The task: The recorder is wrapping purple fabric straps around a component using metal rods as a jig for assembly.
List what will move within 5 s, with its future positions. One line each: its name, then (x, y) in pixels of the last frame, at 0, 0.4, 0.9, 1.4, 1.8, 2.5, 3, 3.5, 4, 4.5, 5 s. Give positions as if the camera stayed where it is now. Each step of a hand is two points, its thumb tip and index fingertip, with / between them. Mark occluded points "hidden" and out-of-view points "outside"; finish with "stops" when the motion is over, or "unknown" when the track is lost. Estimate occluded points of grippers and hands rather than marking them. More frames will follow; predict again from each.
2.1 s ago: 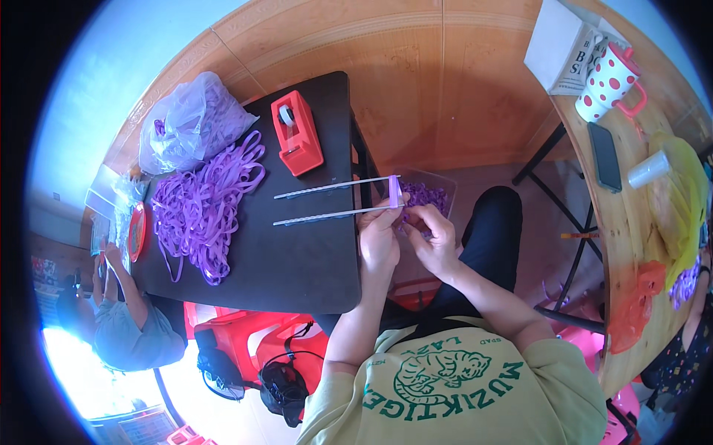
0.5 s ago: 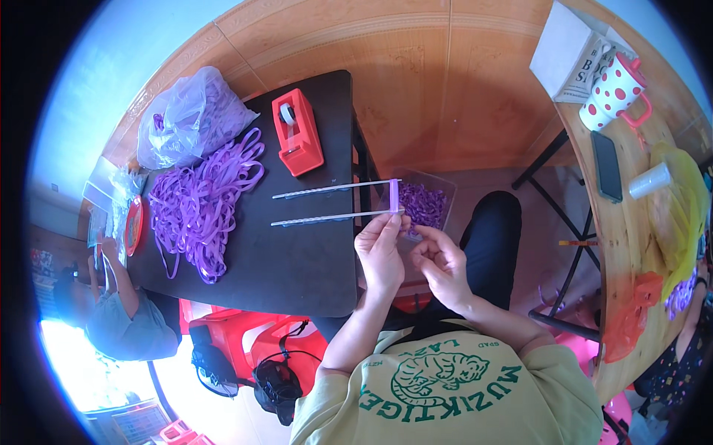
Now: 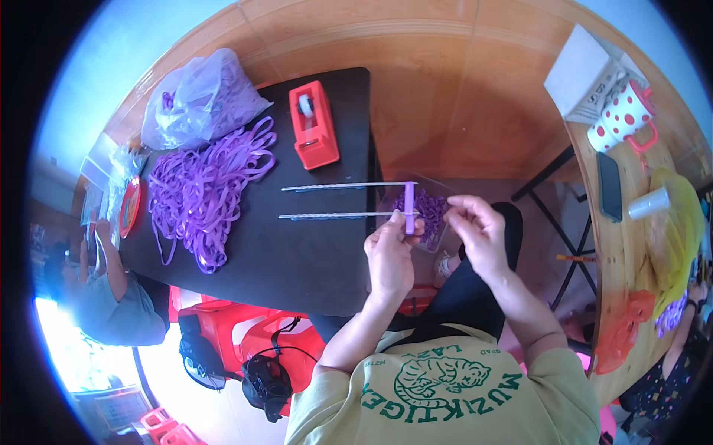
small piece of clear tape: hidden hidden (308, 119) (323, 152) (350, 142) hidden hidden hidden hidden hidden hidden
left hand: (394, 217)/(408, 218) (388, 210)/(419, 215) (396, 212)/(418, 212) (402, 216)/(417, 213) (401, 212)/(415, 216) (385, 199)/(404, 210) (396, 199)/(406, 205) (397, 200)/(407, 209) (403, 218)/(409, 217) (409, 213)/(417, 213) (407, 212)/(419, 213)
right hand: (451, 217)/(449, 200) (332, 129)/(332, 131) (309, 129)/(310, 132) (327, 154)/(330, 159) (358, 151)/(360, 154) (416, 195)/(419, 204) (416, 199)/(419, 206) (415, 212)/(407, 209) (397, 212)/(389, 211) (436, 175)/(428, 173) (421, 200)/(400, 199)

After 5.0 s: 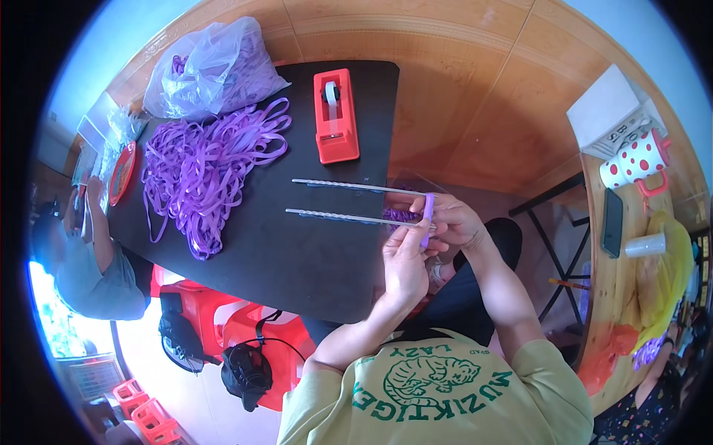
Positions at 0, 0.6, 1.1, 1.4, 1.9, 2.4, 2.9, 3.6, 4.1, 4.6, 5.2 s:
left hand: (420, 222)/(432, 225) (416, 223)/(426, 225) (416, 224)/(426, 226) (414, 225)/(422, 225) (418, 225)/(425, 217) (428, 223)/(430, 214) (432, 222)/(435, 212) (430, 219)/(435, 213) (429, 220)/(433, 214) (421, 225)/(427, 221) (402, 226)/(423, 230)
right hand: (435, 212)/(414, 208) (441, 216)/(431, 216) (430, 220)/(417, 218) (433, 217)/(410, 219) (411, 213)/(401, 213) (446, 188)/(426, 196) (434, 186)/(418, 196) (427, 207)/(429, 203) (427, 204)/(431, 207) (445, 211)/(441, 208) (430, 197)/(414, 196)

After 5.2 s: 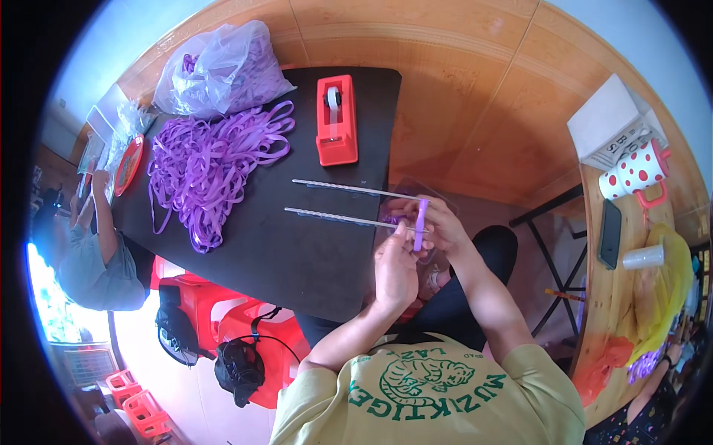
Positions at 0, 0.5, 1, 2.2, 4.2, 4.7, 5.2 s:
purple fabric strap: hidden hidden hidden (134, 111) (147, 116) (200, 156) (309, 228)
left hand: (396, 229)/(416, 233) (450, 310)/(458, 311) (288, 203)/(290, 195) unknown
right hand: (426, 202)/(410, 201) (428, 207)/(427, 190) (458, 196)/(462, 187) (466, 224)/(463, 212) (456, 239)/(452, 226) (402, 197)/(396, 152) (328, 180)/(307, 173)

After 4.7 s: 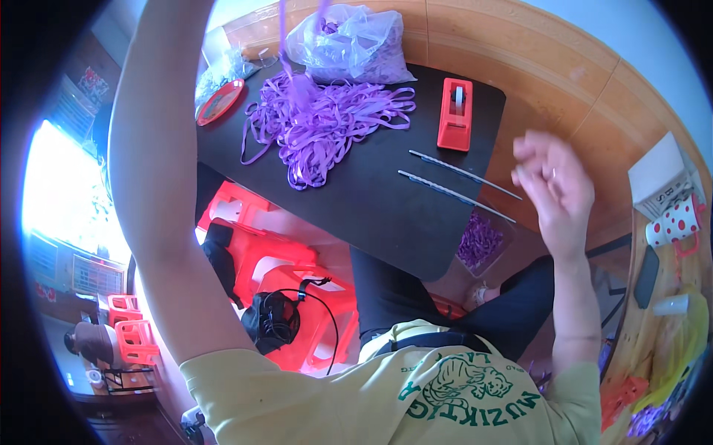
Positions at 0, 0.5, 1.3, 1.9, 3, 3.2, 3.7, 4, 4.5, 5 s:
purple fabric strap: (355, 95) (445, 178) (510, 284) (529, 263) (494, 257) (511, 222) (506, 211) (504, 211) (505, 215) (501, 218)
right hand: (525, 170)/(528, 137) (488, 137)/(472, 129) (525, 282)/(521, 277) (562, 242)/(558, 234) (514, 255)/(510, 244) (527, 214)/(526, 205) (510, 209)/(507, 192) (507, 206)/(507, 195) (509, 204)/(505, 195) (499, 239)/(499, 238)

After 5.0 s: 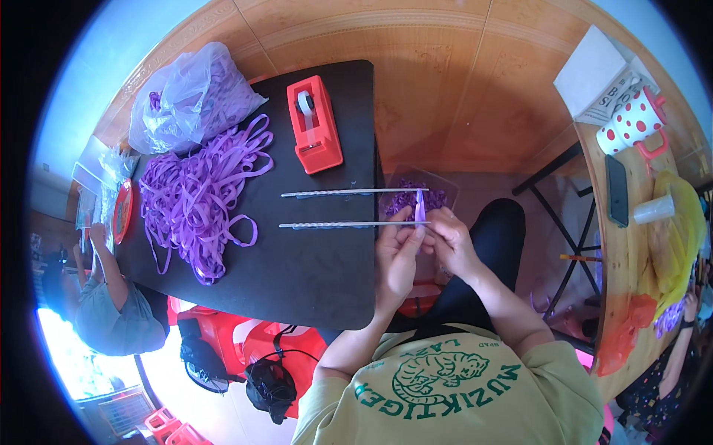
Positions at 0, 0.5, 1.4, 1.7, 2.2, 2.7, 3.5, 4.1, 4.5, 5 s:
purple fabric strap: (420, 209) (422, 227) (423, 226) (422, 220) (423, 221) (422, 238) (418, 172) (419, 170) (417, 167) (419, 160)
left hand: (419, 228)/(420, 215) (424, 241)/(431, 239) (426, 241)/(427, 231) (427, 240)/(432, 236) (424, 249)/(438, 253) (419, 270)/(435, 268) (435, 281)/(440, 273) (443, 263)/(446, 256) (402, 192)/(400, 189) (425, 174)/(419, 181)
right hand: (429, 231)/(427, 232) (444, 239)/(436, 230) (424, 260)/(415, 264) (424, 267)/(420, 272) (433, 240)/(427, 228) (425, 233)/(421, 227) (412, 164)/(409, 175) (415, 157)/(412, 168) (412, 145)/(407, 157) (417, 112)/(410, 124)

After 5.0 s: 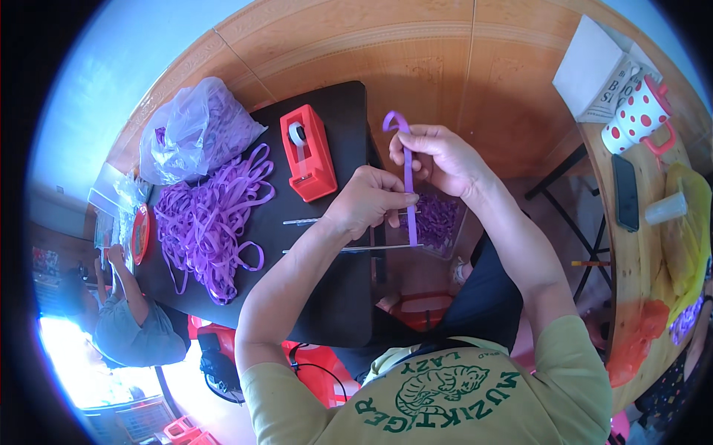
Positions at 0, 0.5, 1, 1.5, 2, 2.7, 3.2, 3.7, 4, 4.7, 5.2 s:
purple fabric strap: (409, 184) (412, 211) (413, 214) (411, 225) (415, 225) (417, 239) (417, 247) (415, 250) (416, 252) (413, 202) (412, 202)
left hand: (416, 197)/(411, 203) (416, 192)/(413, 197) (413, 191)/(410, 199) (397, 203)/(398, 193) (417, 272)/(412, 256) (422, 245)/(427, 239) (418, 258)/(429, 254) (417, 260)/(431, 259) (418, 262)/(432, 263) (418, 311)/(434, 299) (425, 261)/(430, 253)
right hand: (402, 135)/(397, 148) (442, 162)/(440, 151) (418, 208)/(410, 201) (418, 212)/(414, 207) (418, 226)/(419, 227) (421, 279)/(422, 278) (443, 283)/(440, 282) (454, 250)/(453, 245) (432, 252)/(424, 245) (404, 196)/(412, 202) (403, 191)/(405, 192)

